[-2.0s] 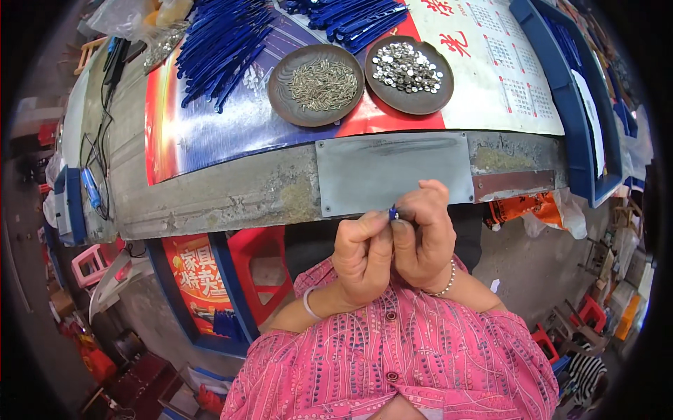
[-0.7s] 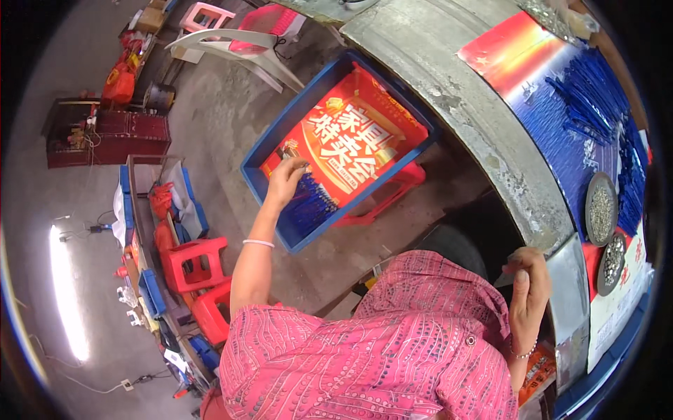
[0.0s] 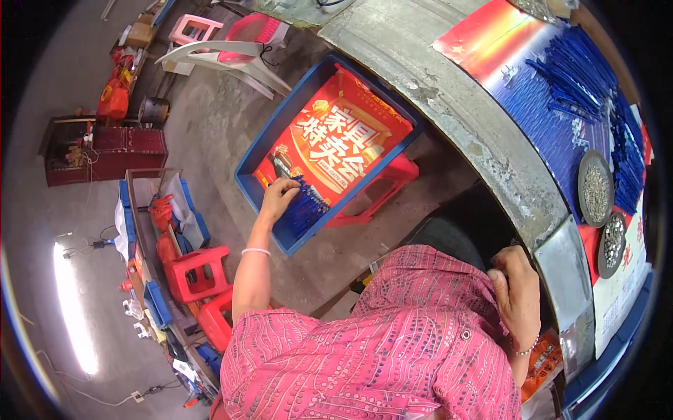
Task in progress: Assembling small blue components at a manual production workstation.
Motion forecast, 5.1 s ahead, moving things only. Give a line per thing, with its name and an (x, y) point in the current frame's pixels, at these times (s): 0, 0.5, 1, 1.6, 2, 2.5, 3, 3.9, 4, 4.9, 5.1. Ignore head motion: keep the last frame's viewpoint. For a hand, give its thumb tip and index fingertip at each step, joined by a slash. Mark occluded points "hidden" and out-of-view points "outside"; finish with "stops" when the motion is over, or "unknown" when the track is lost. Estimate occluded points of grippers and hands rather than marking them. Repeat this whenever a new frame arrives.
blue plastic eyeglass temple: hidden hidden hidden (580, 127) (576, 136) (554, 124) (546, 112) (535, 104) stops
blue plastic eyeglass temple: hidden hidden hidden hidden hidden hidden hidden (576, 104) (577, 103) (568, 121) (564, 179)
left hand: (296, 191)/(296, 187) (376, 156)/(383, 151) (573, 136)/(579, 129) (569, 128)/(569, 117) (567, 131)/(568, 123) (543, 124)/(544, 115) (537, 112)/(544, 106) (570, 104)/(578, 99) (570, 104)/(579, 99) (566, 125)/(572, 108) (562, 185)/(571, 170)
right hand: (493, 270)/(501, 265) (533, 290)/(542, 286) (568, 315)/(569, 313) (565, 308)/(567, 309) (570, 307)/(570, 307) (567, 303)/(570, 305) (566, 302)/(569, 304) (566, 300)/(569, 303) (566, 300)/(569, 303) (582, 291)/(588, 291) (600, 244)/(608, 236)

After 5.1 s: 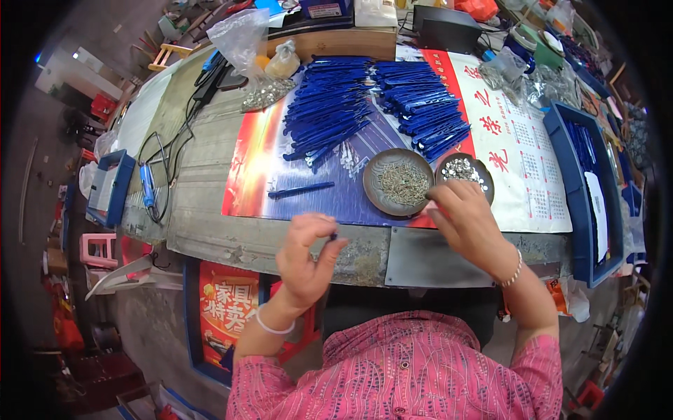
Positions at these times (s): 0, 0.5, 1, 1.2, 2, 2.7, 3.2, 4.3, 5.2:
blue plastic eyeglass temple: (332, 236) (339, 244) (342, 265) (354, 276) (413, 295) (410, 303) (421, 318) (421, 289) (395, 261)
small metal pin: hidden hidden hidden hidden (436, 282) (441, 308) hidden hidden (402, 251)
left hand: (340, 238)/(328, 228) (347, 243)/(338, 234) (352, 262)/(346, 253) (367, 275)/(363, 264) (415, 298)/(419, 286) (415, 313)/(417, 302) (415, 320)/(413, 308) (406, 295)/(416, 283) (395, 272)/(393, 254)
right hand: (438, 212)/(438, 199) (411, 186)/(409, 183) (408, 179)/(410, 174) (409, 179)/(412, 175) (442, 278)/(440, 271) (434, 300)/(431, 291) (430, 312)/(427, 304) (445, 293)/(443, 276) (469, 222)/(469, 213)

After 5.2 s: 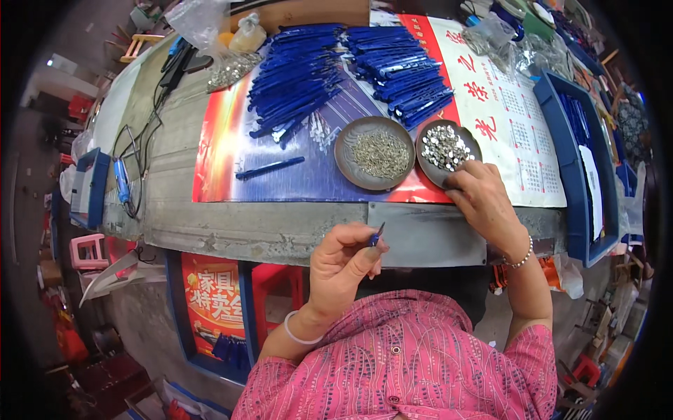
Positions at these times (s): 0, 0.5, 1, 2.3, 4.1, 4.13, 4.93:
blue plastic eyeglass temple: (372, 241) (352, 238) (390, 234) (396, 241) (431, 255) (433, 254) (437, 270)
left hand: (373, 254)/(370, 234) (352, 253)/(352, 226) (390, 244)/(389, 226) (394, 252)/(396, 236) (422, 274)/(429, 257) (423, 274)/(430, 256) (424, 277)/(434, 260)
right hand: (455, 195)/(455, 185) (460, 196)/(458, 180) (459, 206)/(460, 200) (460, 206)/(461, 200) (423, 260)/(434, 260) (423, 259)/(435, 260) (489, 201)/(497, 195)

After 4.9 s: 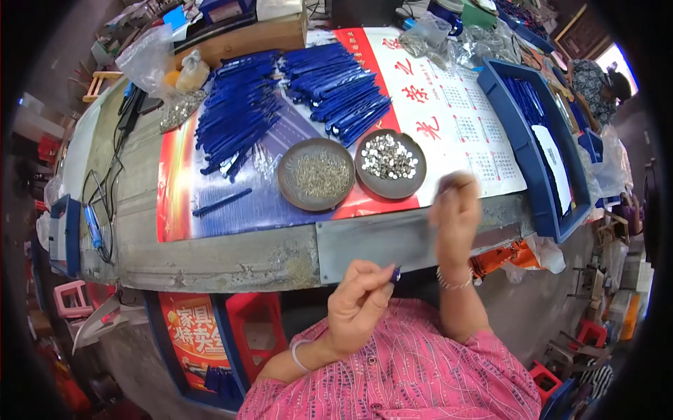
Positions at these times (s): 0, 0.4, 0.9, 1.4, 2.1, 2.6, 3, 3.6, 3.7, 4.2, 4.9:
blue plastic eyeglass temple: (394, 276) (374, 272) (368, 265) (388, 271) (347, 217) (334, 221) (325, 224) (396, 269) (405, 268) (391, 268) (375, 270)
left hand: (382, 285)/(388, 267) (373, 280)/(368, 266) (365, 281)/(358, 277) (374, 281)/(373, 269) (392, 226)/(405, 219) (390, 225)/(399, 219) (378, 227)/(389, 220) (385, 284)/(387, 265) (388, 287)/(389, 269) (381, 288)/(378, 270) (365, 288)/(362, 272)
right hand: (437, 201)/(445, 193) (397, 233)/(433, 186) (367, 254)/(378, 269) (405, 280)/(416, 281) (371, 302)/(373, 296) (372, 305)/(371, 300) (381, 316)/(383, 306) (388, 273)/(399, 267) (390, 275)/(401, 269) (382, 269)/(390, 267) (371, 276)/(377, 270)

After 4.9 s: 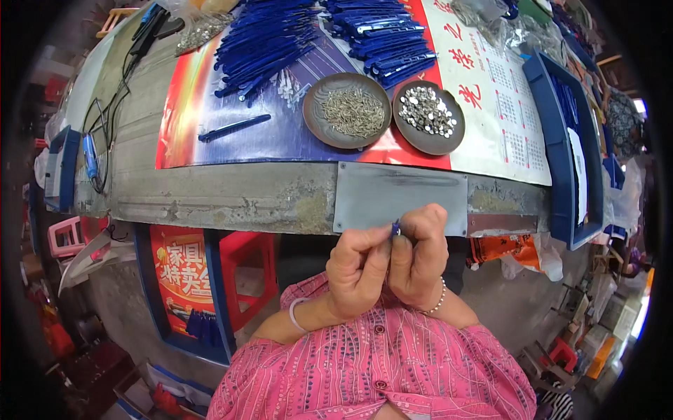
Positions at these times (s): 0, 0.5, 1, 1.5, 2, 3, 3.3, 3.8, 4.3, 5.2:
blue plastic eyeglass temple: (396, 228) (402, 228) (395, 235) (392, 239) (397, 235) (198, 314) hidden hidden hidden hidden
blue plastic eyeglass temple: hidden hidden hidden hidden hidden hidden hidden hidden (223, 148) (300, 191)
left hand: (382, 246)/(382, 227) (386, 244)/(387, 222) (382, 252)/(382, 238) (379, 256)/(378, 241) (381, 247)/(382, 234) (200, 318)/(198, 315) (176, 305)/(174, 298) (279, 73)/(274, 60) (225, 149)/(222, 132) (305, 196)/(305, 183)
right hand: (391, 234)/(400, 228) (386, 227)/(401, 223) (389, 238)/(398, 233) (386, 241)/(397, 236) (401, 228)/(400, 215) (301, 278)/(300, 265) (325, 295)/(321, 278) (367, 294)/(370, 278) (389, 150)/(391, 136) (365, 101)/(375, 93)

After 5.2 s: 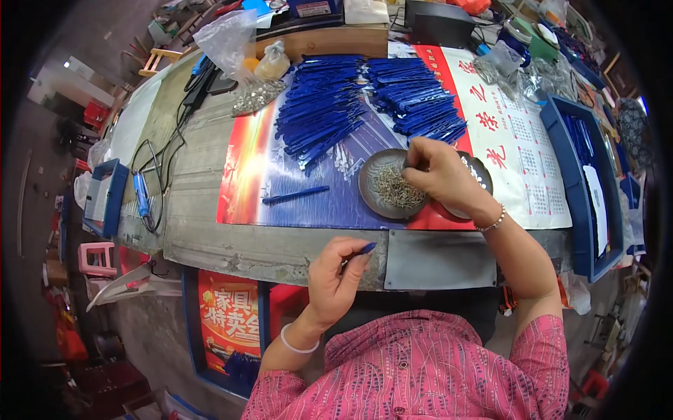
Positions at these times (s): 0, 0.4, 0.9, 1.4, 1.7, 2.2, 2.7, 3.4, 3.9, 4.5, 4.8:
blue plastic eyeglass temple: (357, 253) (391, 266) (413, 284) (417, 293) (415, 298) (389, 294) (388, 296) (419, 270) (405, 265) (350, 255) (354, 271)
small metal pin: hidden (413, 241) (422, 268) (426, 288) (430, 295) (429, 299) hidden hidden (410, 272) hidden hidden
left hand: (362, 257)/(362, 247) (388, 270)/(392, 259) (403, 286)/(410, 278) (407, 296)/(410, 288) (408, 301)/(407, 292) (400, 308)/(405, 296) (401, 312)/(403, 304) (404, 286)/(415, 271) (403, 274)/(405, 260) (350, 260)/(350, 247) (354, 273)/(355, 262)
right hand: (409, 174)/(417, 167) (417, 237)/(418, 233) (426, 263)/(425, 261) (421, 286)/(418, 271) (420, 295)/(421, 281) (419, 300)/(418, 284) (424, 308)/(422, 297) (436, 279)/(436, 264) (464, 219)/(462, 200) (404, 282)/(403, 274) (410, 275)/(406, 265)

